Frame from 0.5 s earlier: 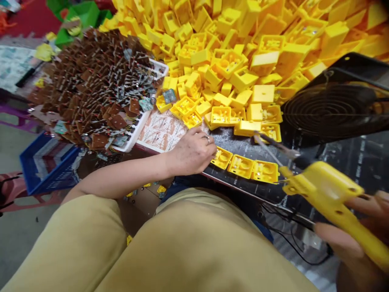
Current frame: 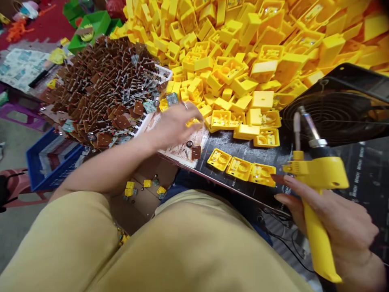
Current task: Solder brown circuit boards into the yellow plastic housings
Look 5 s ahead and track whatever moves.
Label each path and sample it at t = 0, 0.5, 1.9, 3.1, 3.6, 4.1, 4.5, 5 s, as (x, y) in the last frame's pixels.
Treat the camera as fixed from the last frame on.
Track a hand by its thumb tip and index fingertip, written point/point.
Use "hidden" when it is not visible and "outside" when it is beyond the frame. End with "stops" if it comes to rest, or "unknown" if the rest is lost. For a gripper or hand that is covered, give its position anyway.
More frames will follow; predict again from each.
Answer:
yellow soldering gun: (313, 180) (274, 161) (252, 199) hidden hidden (265, 204) (366, 184) (300, 151)
circuit board with blue-green face: (173, 100) (161, 59) (273, 155) stops
left hand: (199, 124)/(198, 121) (178, 63)/(161, 72) (196, 153)/(196, 155) stops
right hand: (279, 186)/(281, 174) (248, 177)/(256, 168) (251, 208)/(250, 193) unknown

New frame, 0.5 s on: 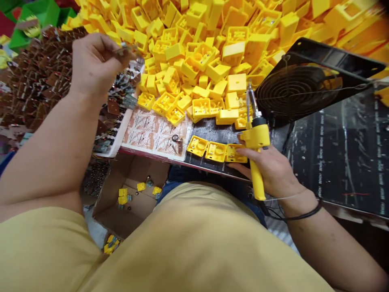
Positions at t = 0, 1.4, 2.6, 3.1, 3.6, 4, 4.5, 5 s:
yellow soldering gun: (255, 142) (241, 181) hidden hidden (252, 183) (330, 147) (276, 129) hidden
circuit board with blue-green face: (126, 52) (254, 136) (254, 136) (254, 136) (254, 136) (254, 136) (254, 135) hidden
left hand: (146, 55)/(130, 67) (183, 148)/(183, 150) (184, 148)/(185, 150) (185, 148)/(185, 151) (185, 149)/(185, 151) (187, 147)/(182, 150) (185, 148)/(183, 149) (235, 146)/(236, 138)
right hand: (235, 162)/(241, 152) (242, 190)/(238, 176) unknown

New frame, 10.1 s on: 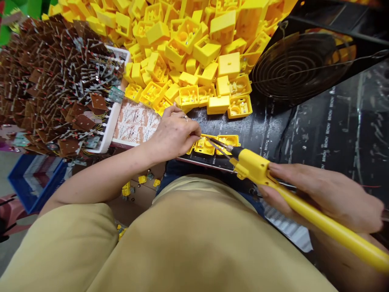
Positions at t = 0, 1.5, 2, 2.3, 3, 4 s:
yellow soldering gun: (258, 170) (307, 152) (264, 133) (238, 123) (242, 132) (285, 105)
yellow plastic housing: (205, 145) (205, 145) (209, 144) (203, 140) (195, 141) (195, 141)
yellow plastic housing: (229, 144) (229, 144) (226, 130) (217, 131) (217, 148) (216, 143)
left hand: (194, 134)/(194, 138) (197, 134)/(194, 138) (208, 161)/(218, 137) (203, 150)/(217, 137) (123, 56)/(120, 57) (217, 157)/(206, 145)
right hand: (265, 184)/(263, 168) (266, 184)/(291, 157) (234, 157)/(235, 149) (223, 148)/(218, 142) (218, 156)/(216, 147) (223, 146)/(237, 136)

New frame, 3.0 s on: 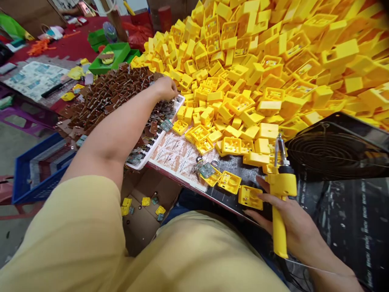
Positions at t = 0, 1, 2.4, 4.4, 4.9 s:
yellow soldering gun: (281, 191) (360, 197) (312, 241) hidden (330, 259)
left hand: (183, 99)/(179, 98) (279, 217)/(263, 200) (245, 179)/(236, 181) (246, 184)/(239, 184) (241, 182)/(233, 185)
right hand: (249, 205)/(251, 196) (282, 207)/(310, 208) (310, 255)/(321, 258) unknown

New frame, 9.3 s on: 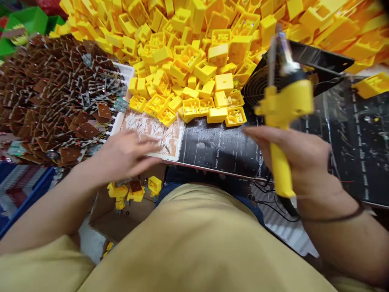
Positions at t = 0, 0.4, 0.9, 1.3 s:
yellow soldering gun: hidden (242, 125) (247, 138) (223, 135)
yellow plastic housing: (191, 108) (197, 136) (205, 147) (207, 148)
yellow plastic housing: (217, 115) (219, 137) (227, 150) (221, 153)
left hand: (163, 158)/(166, 149) (192, 134)/(204, 122) (205, 155)/(210, 136) (192, 121)/(188, 102)

